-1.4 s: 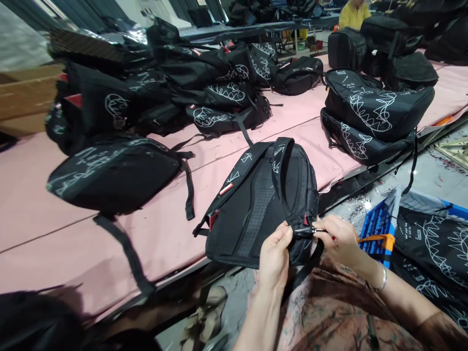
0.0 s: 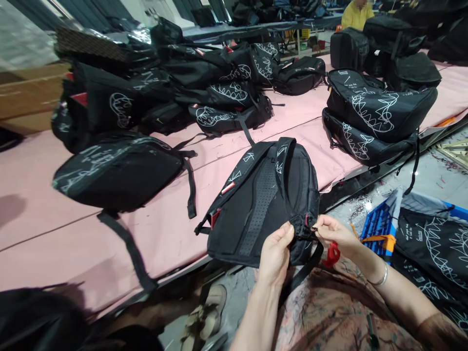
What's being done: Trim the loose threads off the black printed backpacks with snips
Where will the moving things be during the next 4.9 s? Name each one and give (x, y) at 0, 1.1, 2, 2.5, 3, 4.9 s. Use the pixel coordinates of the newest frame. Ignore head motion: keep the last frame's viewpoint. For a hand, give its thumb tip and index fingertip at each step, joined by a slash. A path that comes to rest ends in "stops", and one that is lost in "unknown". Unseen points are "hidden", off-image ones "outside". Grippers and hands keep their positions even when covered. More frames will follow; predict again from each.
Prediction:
black printed backpack: (266, 203) (266, 205) (265, 202) (263, 207) (258, 217) (258, 236)
thread snips with red ribbon: (316, 231) (310, 231) (316, 220) (306, 255) (319, 235) hidden
left hand: (299, 228)/(302, 222) (295, 227)/(295, 225) (288, 232)/(284, 235) (266, 237)/(274, 235) (321, 274)/(324, 272) (173, 224)/(190, 219)
right hand: (317, 231)/(318, 232) (317, 234)/(312, 227) (308, 227)/(304, 213) (303, 252)/(297, 245) (306, 252)/(302, 245) unknown

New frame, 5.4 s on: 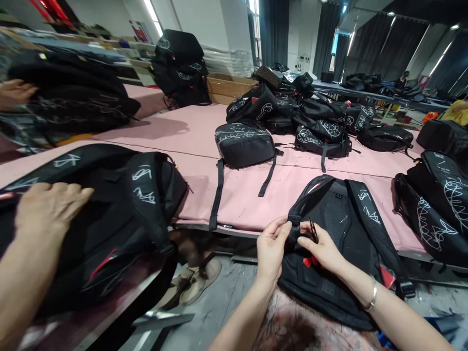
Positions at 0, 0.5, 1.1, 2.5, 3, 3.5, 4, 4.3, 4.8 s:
black printed backpack: (340, 249) (341, 246) (341, 245) (345, 241) (343, 242) (345, 240) (351, 241) stops
thread snips with red ribbon: (314, 233) (312, 234) (307, 245) (312, 252) (318, 241) (300, 230) (318, 236) (316, 243) (323, 229)
left hand: (291, 224)/(289, 218) (289, 249)/(298, 236) (293, 239)/(288, 249) (307, 245)/(301, 258) (306, 245)/(305, 252) (295, 250)/(293, 251) (296, 238)/(283, 247) (306, 241)/(298, 251) (298, 237)/(286, 250)
right hand: (297, 241)/(294, 231) (294, 250)/(301, 243) (297, 253)/(297, 247) (319, 256)/(317, 251) (313, 247)/(313, 243) (293, 235)/(299, 240) (307, 236)/(307, 240) (304, 244)/(304, 246) (317, 228)/(311, 240)

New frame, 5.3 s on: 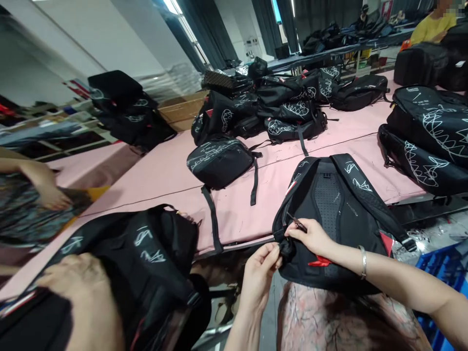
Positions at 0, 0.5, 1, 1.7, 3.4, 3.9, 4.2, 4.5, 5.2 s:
black printed backpack: (333, 219) (333, 222) (332, 222) (330, 223) (328, 216) (316, 166) (317, 165) (316, 168) (314, 172)
thread snips with red ribbon: (298, 223) (296, 236) (305, 221) (291, 242) (379, 190) (383, 169) (384, 164) (408, 154) (284, 167)
left hand: (279, 249)/(278, 254) (280, 250)/(281, 251) (274, 250)/(275, 249) (279, 252)/(279, 251) (284, 199)/(287, 200) (263, 182)/(254, 168) (271, 174)/(255, 155) (263, 152)/(267, 155) (255, 165)/(262, 172)
right hand: (288, 233)/(286, 237) (284, 245)/(284, 238) (296, 226)/(298, 227) (290, 244)/(291, 247) (368, 194)/(367, 197) (371, 170)/(369, 167) (371, 167)/(369, 161) (396, 154)/(394, 147) (294, 164)/(284, 158)

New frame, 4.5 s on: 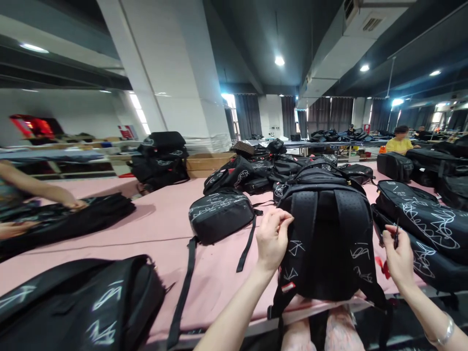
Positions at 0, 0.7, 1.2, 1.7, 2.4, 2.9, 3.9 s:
black printed backpack: (325, 237) (325, 241) (322, 237) (317, 230) (323, 230) stops
thread snips with red ribbon: (396, 235) (303, 233) (335, 226) (367, 216) (312, 298) (304, 307) (299, 313)
left hand: (289, 220)/(292, 222) (284, 229)/(284, 235) (267, 240)/(275, 247) (292, 248)/(291, 244) (294, 291)/(292, 311) (297, 294)/(291, 318) (298, 294)/(291, 318)
right hand: (385, 234)/(385, 227) (310, 232)/(304, 226) (340, 232)/(336, 221) (364, 216)/(361, 206) (320, 299)/(308, 290) (316, 299)/(308, 299) (310, 308)/(306, 311)

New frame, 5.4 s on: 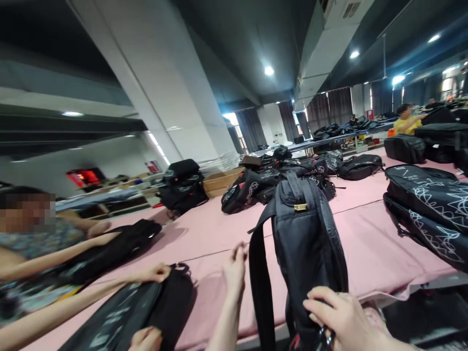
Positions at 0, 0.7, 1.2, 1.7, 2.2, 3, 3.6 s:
black printed backpack: (309, 249) (312, 261) (311, 265) (311, 261) (287, 257) (283, 268) (287, 266)
thread snips with red ribbon: (322, 331) (313, 229) (310, 231) (350, 217) (353, 216) (319, 247) (327, 239)
left hand: (239, 242)/(242, 239) (293, 212)/(293, 212) (295, 215)/(293, 219) (304, 251)/(275, 229) (229, 229)/(229, 215) (303, 236)/(291, 224) (301, 220)/(300, 221)
right hand: (317, 316)/(304, 309) (317, 240)/(318, 227) (313, 236)/(312, 235) (346, 223)/(347, 215) (346, 217)/(344, 207) (311, 248)/(308, 235) (325, 241)/(323, 231)

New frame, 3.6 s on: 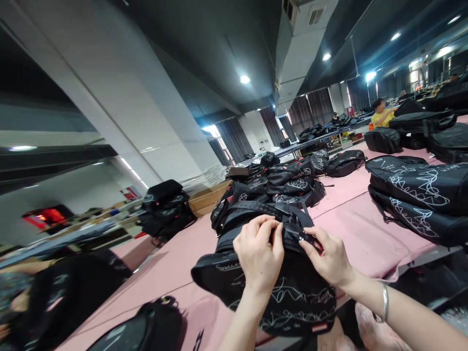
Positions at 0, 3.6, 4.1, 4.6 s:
black printed backpack: (271, 271) hidden hidden (277, 231)
black printed backpack: (418, 185) (410, 174) (409, 188) (341, 259)
right hand: (305, 242)/(304, 232) (461, 182)/(442, 169) (385, 195)/(385, 196) outside/(328, 350)

